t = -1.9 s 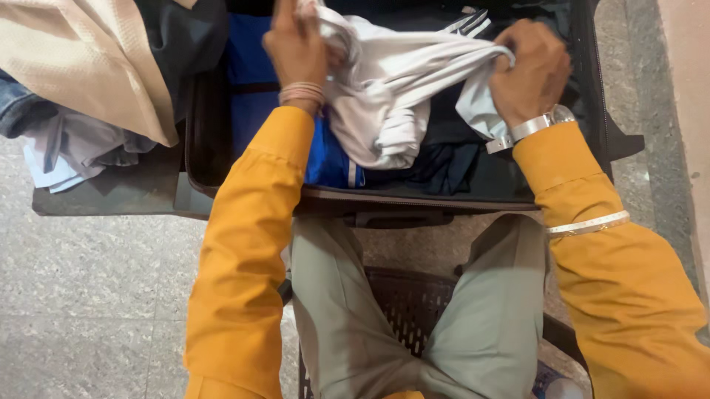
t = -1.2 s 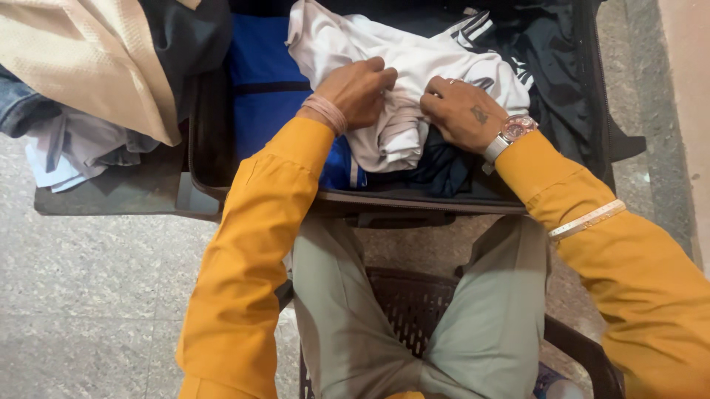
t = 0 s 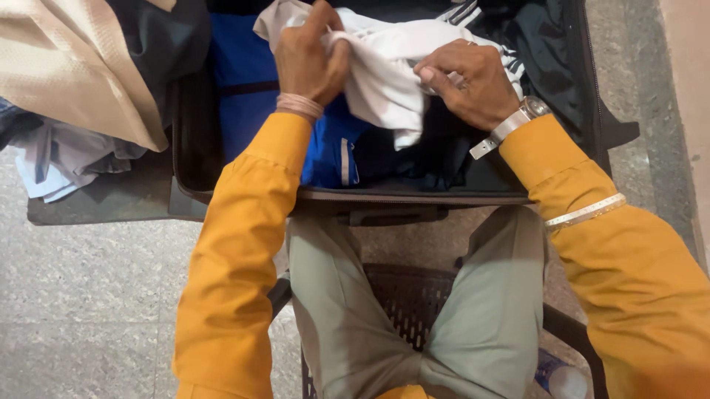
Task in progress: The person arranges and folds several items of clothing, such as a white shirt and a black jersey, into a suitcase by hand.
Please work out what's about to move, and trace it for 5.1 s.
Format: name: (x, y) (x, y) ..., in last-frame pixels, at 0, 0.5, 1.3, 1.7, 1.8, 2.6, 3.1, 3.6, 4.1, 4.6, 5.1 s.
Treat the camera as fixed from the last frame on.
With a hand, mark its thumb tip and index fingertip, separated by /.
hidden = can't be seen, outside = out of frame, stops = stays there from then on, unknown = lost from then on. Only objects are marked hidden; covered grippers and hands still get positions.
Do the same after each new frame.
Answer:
white shirt: (390, 64) (383, 53) (386, 59) (389, 60) (389, 58) (391, 61) (402, 56) (407, 58) (401, 85) (395, 83) (397, 90)
left hand: (341, 38)/(336, 27) (377, 107)/(397, 86) (338, 56)/(344, 29) (355, 110)/(360, 96) (357, 94)/(361, 84) (344, 58)/(346, 38) (352, 49)/(351, 25) (338, 28)/(351, 30) (343, 52)/(347, 48) (334, 59)/(340, 43) (333, 26)/(330, 30)
right hand: (419, 74)/(420, 70) (439, 80)/(449, 77) (445, 77)/(451, 36) (434, 88)/(431, 77) (456, 71)/(456, 63) (444, 84)/(437, 55) (497, 34)/(491, 17) (518, 9)/(513, 24) (432, 81)/(443, 88) (432, 114)/(439, 104) (424, 96)/(437, 91)

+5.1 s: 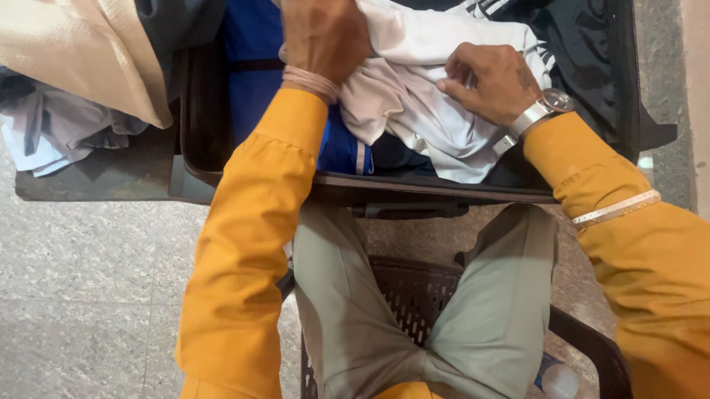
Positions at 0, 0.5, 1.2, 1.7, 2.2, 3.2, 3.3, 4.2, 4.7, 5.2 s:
white shirt: (413, 80) (412, 72) (401, 82) (411, 82) (425, 94) (417, 92) (418, 95) (415, 97) (406, 103) (408, 104)
left hand: (350, 7)/(348, 11) (365, 86)/(403, 25) (372, 95)/(392, 28) (379, 73)/(385, 60) (392, 28)/(379, 21) (387, 99)/(399, 54) (391, 109)/(397, 91) (392, 102)/(389, 91) (374, 20)/(365, 10) (383, 92)/(379, 86)
right hand: (440, 88)/(454, 83) (441, 86)/(448, 75) (434, 94)/(427, 79) (436, 83)/(444, 78) (471, 47)/(482, 42) (444, 105)/(437, 96) (446, 110)/(436, 105) (437, 129)/(445, 124) (431, 128)/(439, 114) (439, 120)/(440, 111)

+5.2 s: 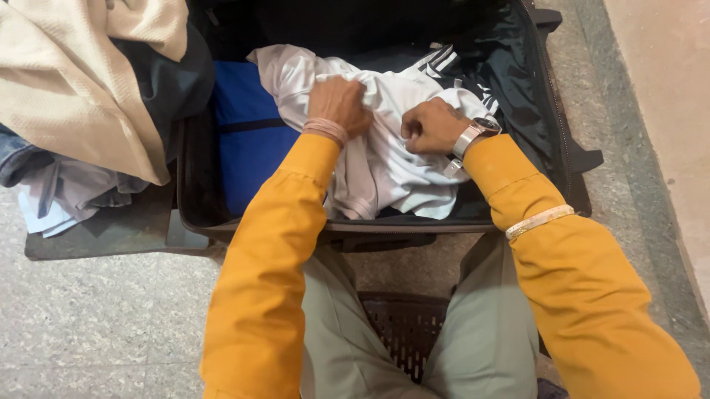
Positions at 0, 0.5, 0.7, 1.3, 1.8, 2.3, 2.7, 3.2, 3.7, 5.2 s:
white shirt: (383, 133) (379, 131) (376, 145) (383, 131) (383, 130) (384, 132) (390, 135) (380, 132) (386, 134) (392, 130)
left hand: (360, 125)/(356, 120) (352, 127)/(349, 102) (357, 78)/(353, 55) (368, 135)/(363, 112) (352, 69)/(346, 45) (364, 116)/(364, 96) (355, 126)/(363, 94) (358, 81)/(355, 59) (349, 81)/(336, 61) (343, 65)/(339, 53)
right hand: (410, 145)/(411, 137) (400, 110)/(416, 121) (403, 147)/(402, 121) (418, 136)/(402, 111) (412, 120)/(406, 90) (408, 129)/(411, 110) (446, 67)/(453, 64) (408, 115)/(414, 102) (406, 86)/(419, 61) (438, 94)/(443, 84)

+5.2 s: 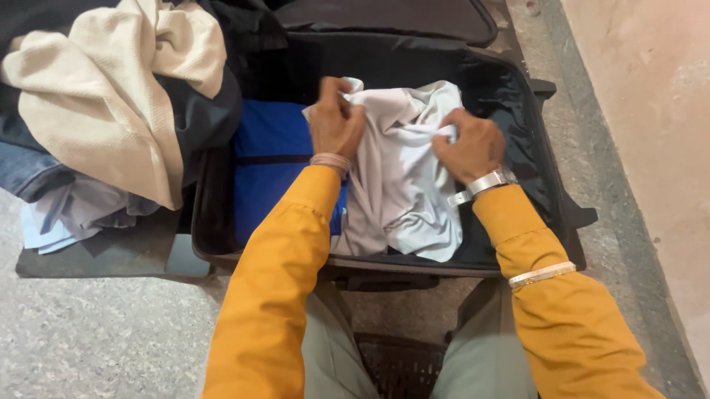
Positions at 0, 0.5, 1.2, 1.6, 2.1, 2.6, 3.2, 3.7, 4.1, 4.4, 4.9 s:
white shirt: (397, 166) (393, 157) (392, 133) (385, 138) (389, 155) (391, 165) (427, 76) (427, 90) (404, 172) (420, 188) (411, 191)
left hand: (357, 105)/(353, 94) (386, 168)/(385, 153) (383, 142)/(378, 138) (369, 91)/(367, 108) (384, 173)/(393, 161) (389, 149)/(386, 131) (316, 47)/(323, 15) (273, 47)/(271, 19) (339, 140)/(348, 120) (358, 210)/(364, 206) (361, 209)/(357, 211)
right hand: (441, 137)/(446, 128) (417, 164)/(411, 157) (437, 125)/(442, 114) (407, 183)/(411, 177) (409, 176)/(402, 154) (440, 121)/(429, 111) (602, 2)/(579, 15) (628, 77)/(616, 63) (502, 135)/(497, 130) (446, 181)/(455, 180) (437, 190)/(441, 187)

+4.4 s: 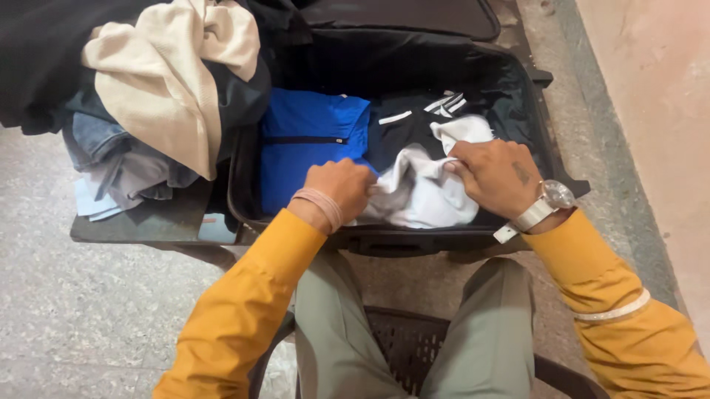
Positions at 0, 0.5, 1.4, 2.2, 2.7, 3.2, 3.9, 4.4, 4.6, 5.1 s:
white shirt: (427, 186) (417, 186) (412, 194) (422, 107) (232, 37) (266, 75) stops
black jersey with white stripes: (416, 131) (416, 131) (416, 131) (416, 131) (416, 131) (416, 131) (437, 152) (436, 143) (438, 157) (435, 156)
left hand: (367, 187)/(373, 185) (370, 186)/(366, 189) (370, 191)/(367, 185) (422, 114)/(414, 82) unknown
right hand: (445, 162)/(453, 161) (437, 171)/(441, 168) (449, 166)/(446, 159) (396, 159)/(407, 95) (335, 27)/(342, 16) (393, 83)/(388, 64) (454, 132)/(454, 123) (450, 162)/(452, 145) (464, 149)/(461, 137) (468, 134)/(469, 127)

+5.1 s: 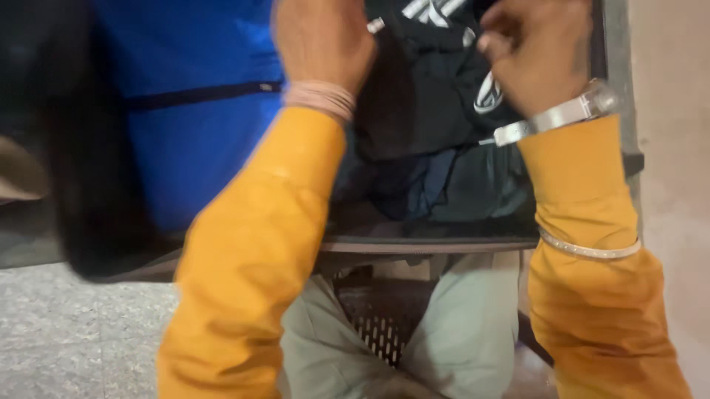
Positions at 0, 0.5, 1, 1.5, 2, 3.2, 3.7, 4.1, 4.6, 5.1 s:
black jersey with white stripes: (427, 83) (426, 42) (431, 58) (430, 68) (423, 71) (414, 77) (413, 69) (416, 66) (416, 57) (422, 59)
left hand: (364, 19)/(350, 7) (428, 92)/(420, 38) (408, 105)/(414, 71) (403, 73)/(401, 56) (407, 79)/(390, 74) (362, 39)/(347, 26) (372, 82)/(366, 51) (366, 67)/(354, 42) (340, 63)/(333, 32) (370, 78)/(380, 39)
right hand: (488, 40)/(491, 28) (443, 92)/(448, 65) (449, 89)/(449, 62) (445, 83)/(444, 68) (424, 113)/(431, 92) (437, 105)/(438, 76) (418, 135)/(430, 116) (415, 84)/(437, 101) (451, 86)/(460, 65) (447, 85)/(462, 66)

